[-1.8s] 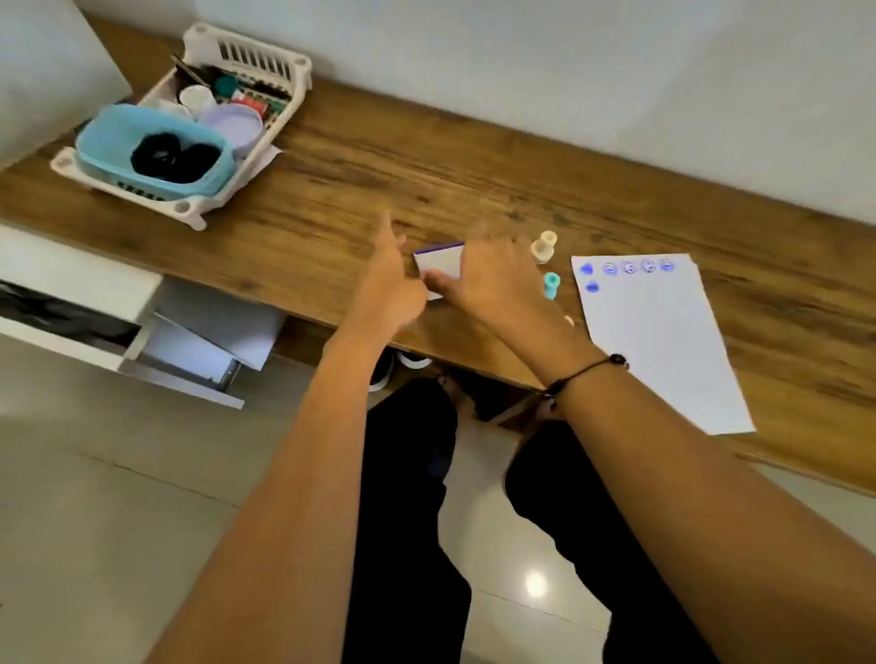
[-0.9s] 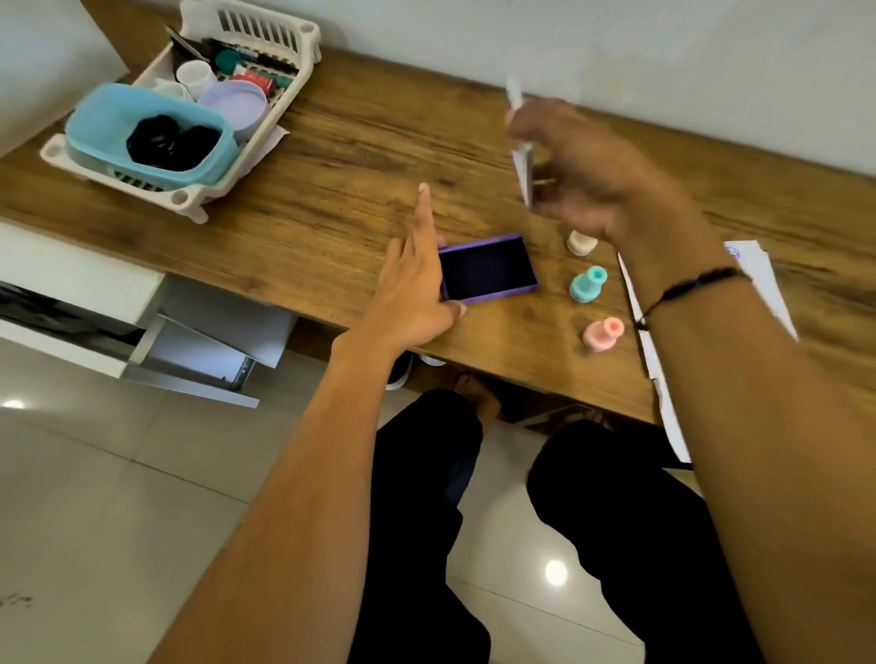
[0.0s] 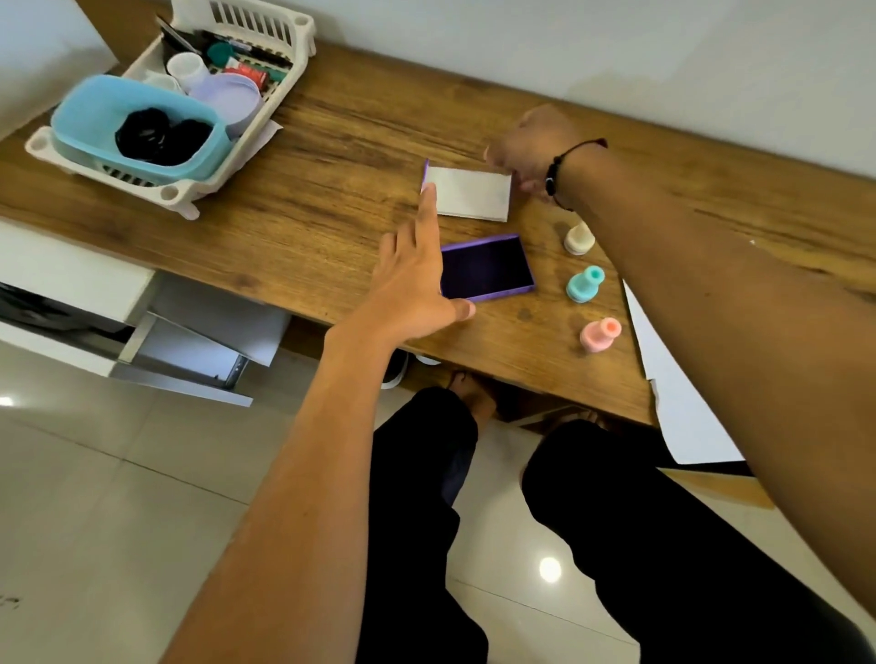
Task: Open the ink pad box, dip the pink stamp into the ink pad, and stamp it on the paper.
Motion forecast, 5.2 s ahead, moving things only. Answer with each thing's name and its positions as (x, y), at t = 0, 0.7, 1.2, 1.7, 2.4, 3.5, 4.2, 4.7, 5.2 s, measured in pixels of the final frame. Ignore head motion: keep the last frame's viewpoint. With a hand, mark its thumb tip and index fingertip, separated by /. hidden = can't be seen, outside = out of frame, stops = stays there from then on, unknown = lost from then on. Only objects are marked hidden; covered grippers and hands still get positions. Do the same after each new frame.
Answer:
pink stamp: (600, 334) (592, 337) (550, 279) (483, 246) (470, 272) (561, 221) (685, 268) (667, 275) (664, 280)
pink stamp cap: hidden hidden (541, 278) (447, 235) (449, 228) (494, 250) (662, 310) (654, 306) (662, 306)
left hand: (475, 307)/(431, 178) (532, 281)/(543, 260) (547, 284)/(560, 286) (445, 223)/(451, 234) (449, 214)/(450, 220) (494, 232)/(498, 243) (663, 303)/(671, 298) (661, 299)/(665, 291) (666, 291)/(682, 289)
right hand: (490, 153)/(496, 150) (585, 320)/(599, 308) (556, 261)/(557, 271) (486, 233)/(486, 226) (470, 259)/(459, 245) (571, 212)/(561, 219) (692, 254)/(679, 252) (670, 270)/(664, 250) (653, 281)/(649, 252)

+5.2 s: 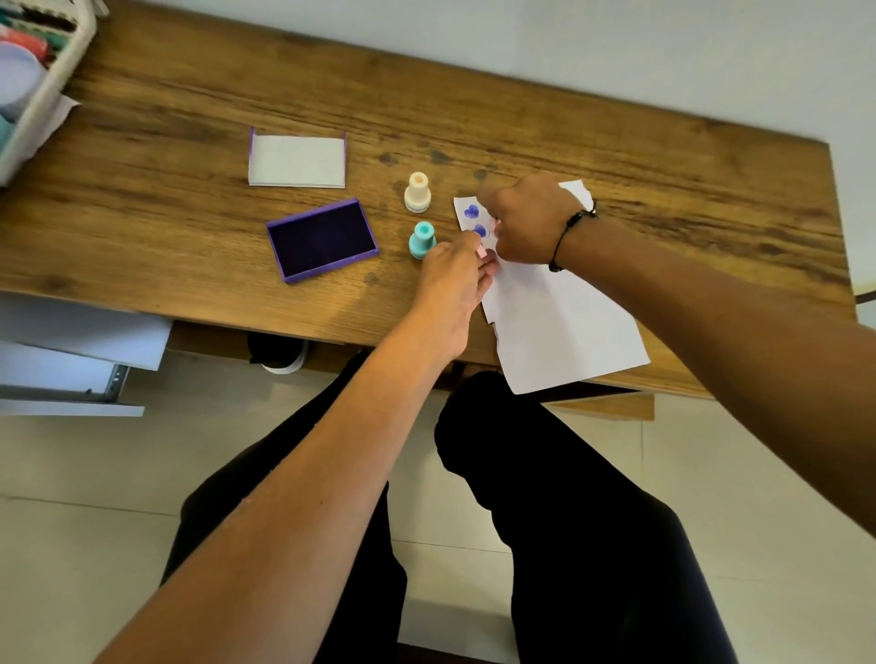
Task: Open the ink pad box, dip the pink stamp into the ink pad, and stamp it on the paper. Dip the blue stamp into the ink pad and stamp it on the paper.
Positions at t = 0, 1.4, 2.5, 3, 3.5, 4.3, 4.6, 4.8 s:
pink stamp: (498, 227) (492, 203) (428, 286) stops
blue stamp: (422, 240) (422, 240) (417, 244) (375, 215) (335, 217) hidden hidden hidden
pink stamp cap: (482, 252) (467, 233) hidden hidden hidden hidden hidden hidden
blue stamp cap: hidden hidden hidden (357, 223) (270, 226) (250, 225) (254, 228) (257, 229)
left hand: (483, 238)/(495, 234) (471, 233)/(481, 235) (375, 255)/(377, 272) (353, 222)/(359, 232) (270, 207)/(267, 219) (247, 206)/(251, 223) stops
right hand: (488, 230)/(485, 202) (497, 204)/(490, 205) (413, 207)/(442, 198) (367, 195)/(370, 205) (324, 200)/(320, 197) (302, 237)/(280, 214) stops

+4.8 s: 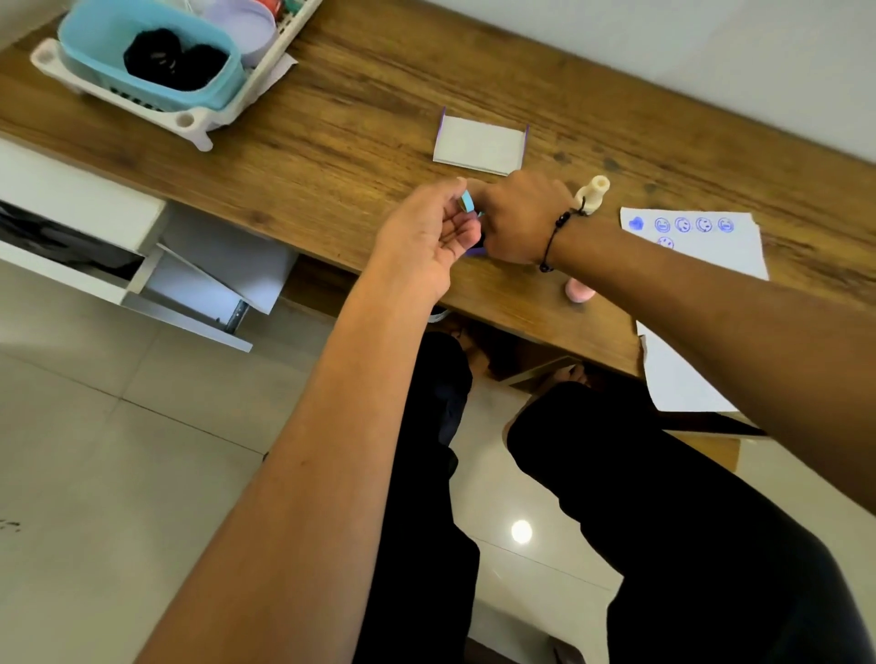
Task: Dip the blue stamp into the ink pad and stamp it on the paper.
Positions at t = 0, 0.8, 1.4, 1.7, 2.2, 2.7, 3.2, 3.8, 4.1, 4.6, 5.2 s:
blue stamp: hidden (692, 205) (701, 238) (690, 240) (705, 231) (722, 220) (743, 207) (695, 190) (657, 195) (630, 204) (603, 246)
blue stamp cap: (468, 201) (635, 207) (672, 219) (675, 222) (693, 222) (688, 219) (668, 210) (656, 208) (639, 202) (615, 207) hidden
left hand: (468, 181)/(472, 196) (641, 190)/(644, 204) (678, 199)/(680, 214) (681, 204)/(681, 217) (701, 204)/(701, 217) (693, 201)/(696, 213) (672, 194)/(672, 207) (660, 194)/(666, 203) (643, 192)/(645, 204) (618, 198)/(618, 215) (576, 202)/(572, 214)
right hand: (475, 220)/(458, 192) (703, 194)/(684, 201) (712, 225)/(705, 220) (700, 233)/(695, 221) (686, 242)/(683, 217) (683, 245)/(674, 210) (744, 202)/(753, 198) (693, 188)/(691, 185) (653, 185)/(650, 184) (627, 196)/(631, 195) (582, 225)/(604, 228)

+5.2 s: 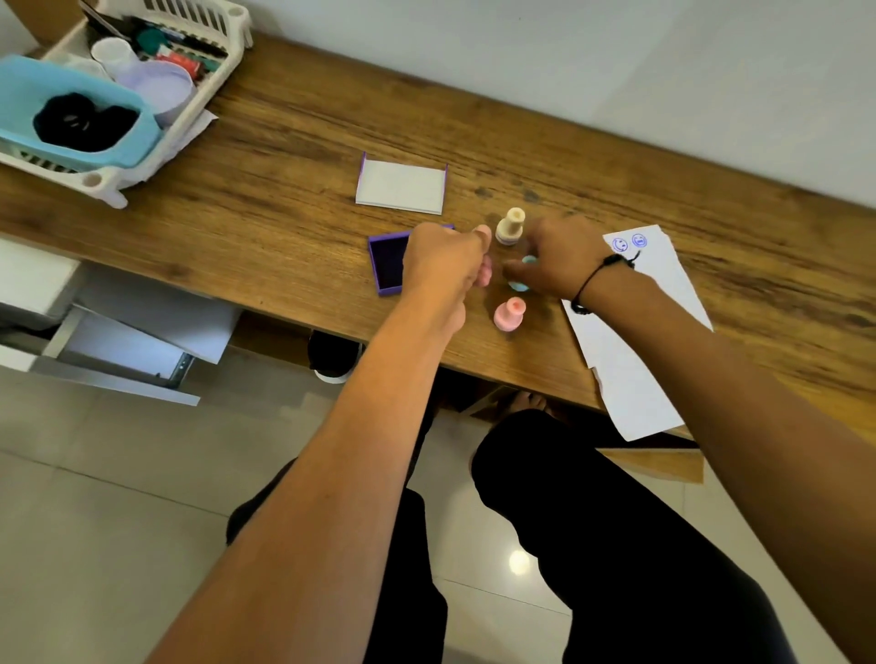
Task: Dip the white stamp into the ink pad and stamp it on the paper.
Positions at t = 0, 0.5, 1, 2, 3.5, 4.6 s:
white stamp: (511, 226) (483, 210) (436, 212) (408, 260) (508, 202) (631, 262)
white stamp cap: hidden hidden (425, 218) (356, 224) (431, 211) (610, 230)
left hand: (487, 236)/(487, 247) (458, 222)/(459, 229) (424, 206)/(423, 220) (355, 209)/(354, 218) (428, 194)/(433, 203) (615, 214)/(617, 226)
right hand: (502, 256)/(525, 258) (484, 190)/(485, 200) (437, 198)/(430, 202) (404, 252)/(388, 233) (518, 202)/(512, 197) (641, 249)/(636, 235)

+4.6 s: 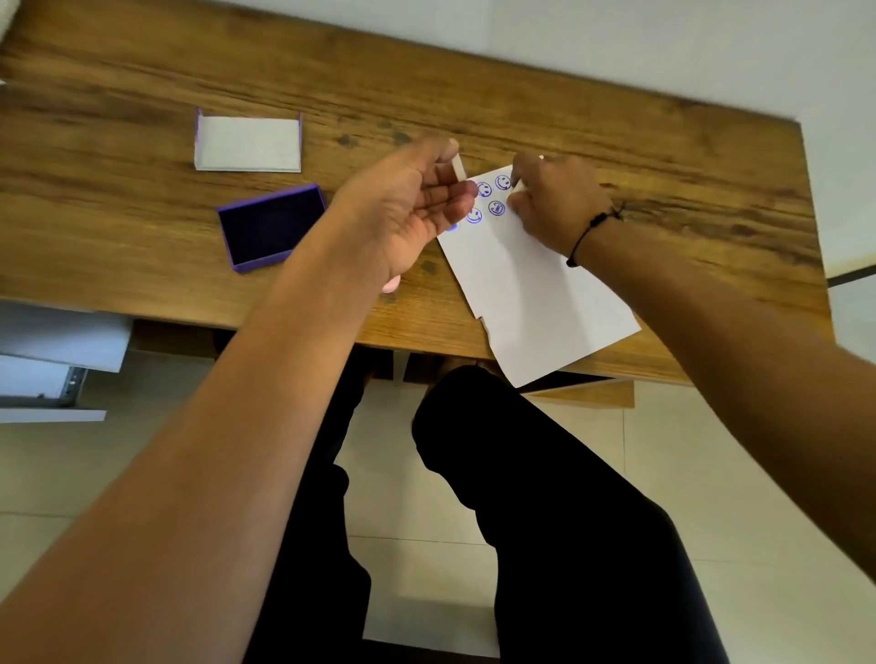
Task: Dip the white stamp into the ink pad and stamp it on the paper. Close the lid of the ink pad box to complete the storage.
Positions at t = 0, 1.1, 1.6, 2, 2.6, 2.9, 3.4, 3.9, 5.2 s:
white ink pad lid with purple edges: (248, 144) (248, 144) (248, 144) (248, 144) (248, 144) (248, 144) (248, 144) (212, 125) (269, 224)
white stamp: (515, 201) (519, 196) (569, 162) (443, 145) (353, 152) (353, 173) (340, 175) stops
white stamp cap: (458, 167) (457, 169) (454, 163) (437, 157) (359, 156) hidden hidden hidden hidden
left hand: (460, 148)/(464, 162) (460, 152)/(464, 166) (454, 145)/(460, 157) (434, 147)/(445, 156) (345, 140)/(357, 161) (272, 137)/(289, 145) (181, 168)/(191, 150) (153, 172)/(167, 165) (146, 145)/(206, 175)
right hand: (520, 185)/(517, 171) (524, 184)/(519, 172) (577, 158)/(582, 161) (454, 124)/(451, 128) (358, 135)/(361, 139) (354, 158)/(358, 146) (264, 94)/(265, 106) (240, 104)/(244, 104) (203, 239)/(282, 190)

